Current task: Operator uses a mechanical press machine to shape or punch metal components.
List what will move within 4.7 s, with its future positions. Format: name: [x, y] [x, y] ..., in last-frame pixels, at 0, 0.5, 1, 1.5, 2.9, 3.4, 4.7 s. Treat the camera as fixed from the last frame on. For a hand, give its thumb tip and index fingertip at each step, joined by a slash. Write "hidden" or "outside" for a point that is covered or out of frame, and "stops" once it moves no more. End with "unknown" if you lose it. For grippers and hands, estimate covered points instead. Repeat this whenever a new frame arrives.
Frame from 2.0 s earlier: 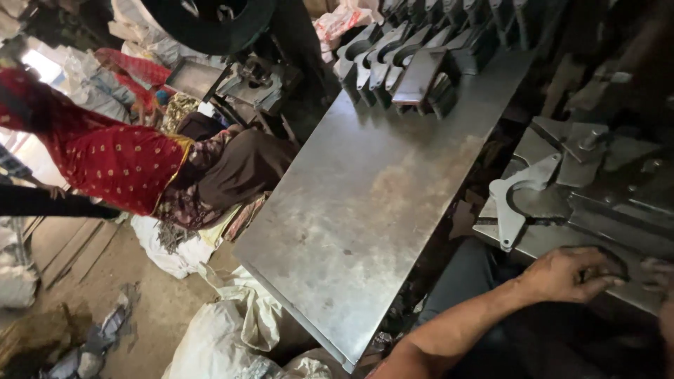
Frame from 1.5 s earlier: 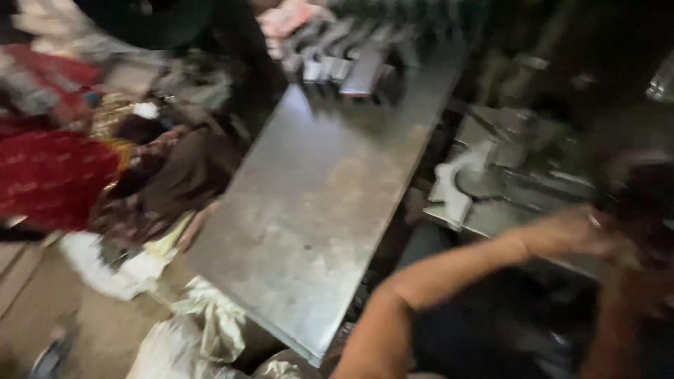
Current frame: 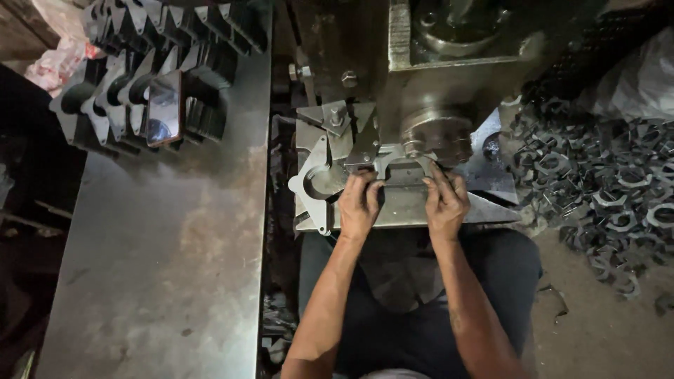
grey notched metal plate: [301, 184] [301, 169] [301, 185] [376, 201] [394, 172] [413, 179] [439, 179]
left hand: [378, 182]/[375, 175] [322, 181]/[305, 170] [305, 180]/[290, 183] [373, 200]/[372, 205] [382, 206]/[372, 190] [393, 171]/[393, 155] [401, 200]/[401, 195]
right hand: [431, 178]/[434, 164] [425, 178]/[436, 177] [525, 178]/[512, 181] [401, 220]/[390, 232] [440, 176]/[428, 183] [428, 199]/[426, 188] [431, 199]/[418, 189]

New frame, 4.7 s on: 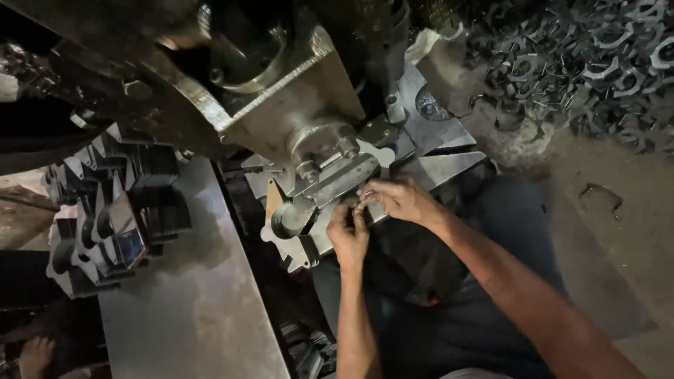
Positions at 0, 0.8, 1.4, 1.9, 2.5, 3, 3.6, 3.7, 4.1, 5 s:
grey notched metal plate: [374, 174] [354, 161] [338, 159] [340, 161] [351, 189] hidden hidden hidden hidden hidden
notched metal plate with orange rust tip: [273, 227] [273, 227] [273, 227] [273, 227] [273, 220] [335, 214] [323, 190] [325, 191] [329, 193] [351, 194]
left hand: [358, 206]/[356, 202] [349, 186]/[336, 170] [328, 192]/[320, 194] [327, 191]/[319, 192] [269, 220]/[262, 233] [325, 214]/[323, 219] [323, 204]/[323, 206] [326, 205]/[326, 207] [332, 210]/[329, 209] [348, 191]/[350, 182]
right hand: [381, 192]/[364, 190] [375, 184]/[376, 162] [372, 164]/[361, 156] [368, 164]/[361, 154] [401, 135]/[401, 134] [373, 207]/[369, 229] [349, 196]/[355, 214] [349, 196]/[355, 214] [353, 196]/[356, 213] [387, 203]/[376, 209]

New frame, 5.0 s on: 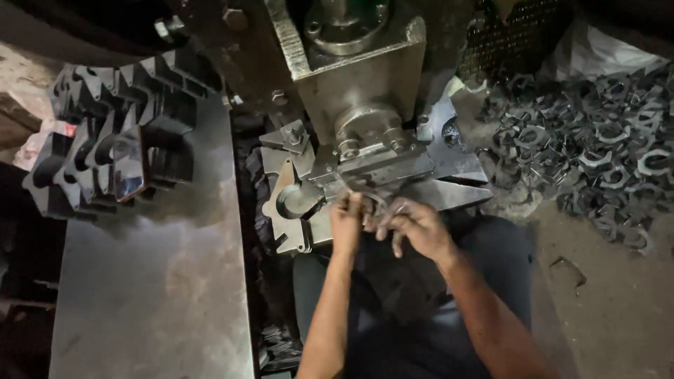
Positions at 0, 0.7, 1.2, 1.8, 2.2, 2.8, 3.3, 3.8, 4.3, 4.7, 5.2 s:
notched metal plate with orange rust tip: [366, 197] [395, 178] [408, 170] [366, 163] [364, 155] [366, 158] [400, 186] hidden hidden hidden hidden
notched metal plate with brownish tip: [273, 207] [273, 207] [273, 207] [273, 207] [273, 207] [273, 207] [276, 201] [344, 208] [337, 184] [338, 185] [367, 184]
left hand: [360, 194]/[365, 186] [379, 208]/[375, 202] [390, 203]/[399, 185] [351, 202]/[337, 189] [341, 187]/[336, 183] [342, 187]/[334, 183] [271, 203]/[258, 212] [339, 207]/[332, 208] [338, 202]/[336, 205] [345, 205]/[343, 207] [357, 202]/[344, 184]
right hand: [403, 213]/[390, 216] [385, 198]/[378, 194] [406, 190]/[419, 170] [402, 186]/[392, 168] [397, 170]/[390, 159] [391, 173]/[394, 161] [432, 171]/[436, 161] [372, 222]/[363, 242] [361, 196]/[360, 214] [364, 199]/[361, 216] [401, 186]/[387, 197]

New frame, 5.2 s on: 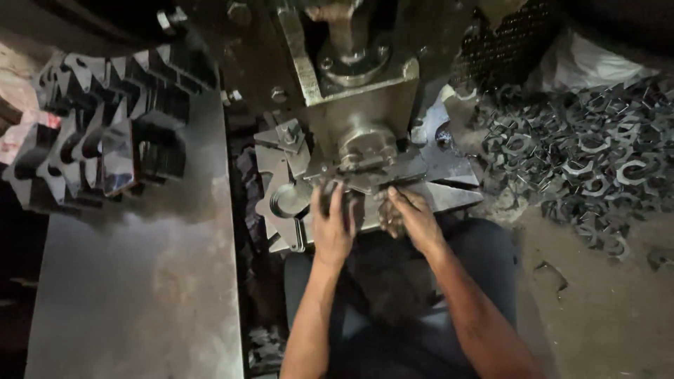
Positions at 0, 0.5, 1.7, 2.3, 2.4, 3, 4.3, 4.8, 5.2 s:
notched metal plate with brownish tip: [360, 185] [353, 196] [394, 176] [349, 171] [352, 171] [353, 159] hidden hidden hidden
brown-grey notched metal plate: [265, 207] [265, 207] [265, 207] [265, 207] [265, 207] [265, 207] [340, 211] [327, 183] [330, 188]
left hand: [350, 203]/[337, 185] [354, 198]/[355, 192] [378, 222]/[386, 204] [349, 199]/[326, 179] [343, 203]/[316, 184] [334, 185]/[329, 183] [335, 210]/[324, 211] [330, 195]/[328, 201] [329, 207]/[327, 207]
right hand: [393, 188]/[380, 199] [389, 213]/[381, 219] [391, 189]/[409, 164] [380, 197]/[384, 182] [378, 194]/[382, 181] [381, 174]/[381, 162] [371, 223]/[358, 239] [353, 198]/[351, 215] [354, 202]/[352, 219]

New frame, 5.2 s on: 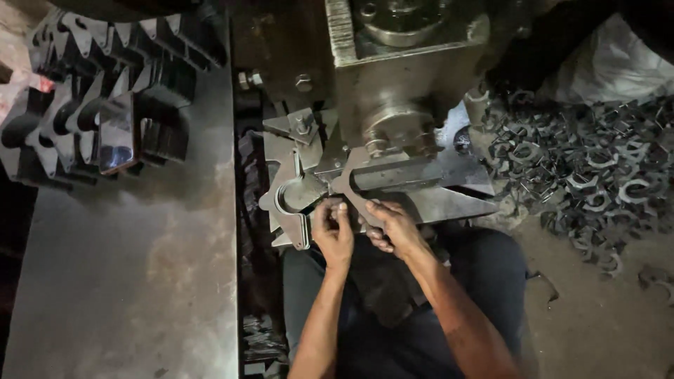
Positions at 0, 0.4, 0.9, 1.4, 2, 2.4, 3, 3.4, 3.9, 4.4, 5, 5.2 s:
brown-grey notched metal plate: [345, 185] [373, 193] [369, 195] [403, 179] [399, 177] [408, 168] [379, 167] [380, 155] [375, 157] [397, 197] hidden hidden
brown-grey notched metal plate: [271, 202] [271, 202] [271, 202] [271, 202] [271, 202] [271, 202] [271, 202] [271, 202] [271, 202] [271, 207] [324, 206] [351, 204]
left hand: [342, 205]/[339, 204] [354, 220]/[339, 206] [348, 186]/[347, 184] [373, 199]/[374, 192] [377, 205]/[373, 201] [406, 203]/[416, 182] [362, 203]/[345, 186] [348, 185]/[345, 181] [347, 185]/[341, 179] [268, 199]/[249, 199] [312, 199]/[298, 194] [345, 201]/[341, 202]
right hand: [369, 202]/[366, 220] [405, 185]/[372, 211] [428, 190]/[403, 180] [402, 202]/[393, 187] [400, 199]/[392, 190] [425, 188]/[434, 176] [408, 191]/[408, 172] [404, 177]/[403, 163] [399, 176]/[404, 167] [434, 183]/[434, 178] [376, 220]/[361, 238] [375, 223]/[363, 234]

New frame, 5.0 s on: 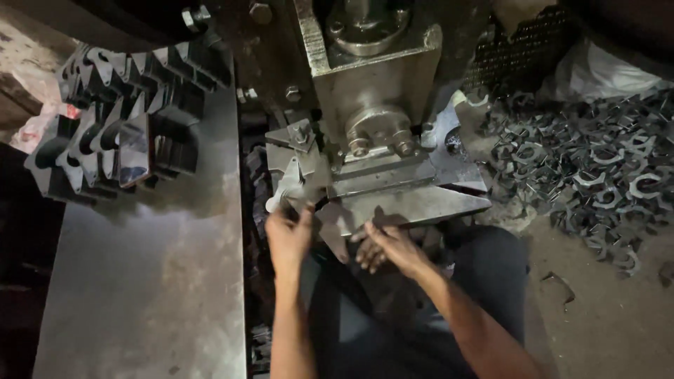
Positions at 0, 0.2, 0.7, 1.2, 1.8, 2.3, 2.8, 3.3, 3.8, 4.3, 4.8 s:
brown-grey notched metal plate: [321, 211] [347, 208] [340, 189] [341, 193] [376, 190] [383, 193] [391, 184] [389, 179] [383, 160] [366, 163] [365, 161]
left hand: [309, 204]/[297, 200] [340, 205]/[338, 206] [332, 199]/[332, 200] [336, 214]/[333, 212] [359, 207]/[357, 182] [365, 205]/[364, 197] [370, 216]/[370, 210] [375, 223]/[381, 208] [376, 181]/[365, 168] [344, 189]/[337, 183] [345, 188]/[337, 183]
right hand: [371, 222]/[358, 239] [369, 224]/[359, 236] [362, 201]/[358, 211] [363, 204]/[357, 213] [407, 189]/[395, 191] [388, 213]/[381, 214] [382, 203]/[375, 202] [389, 195]/[416, 160] [397, 192]/[404, 173] [394, 179]/[392, 166] [392, 179]/[391, 165]

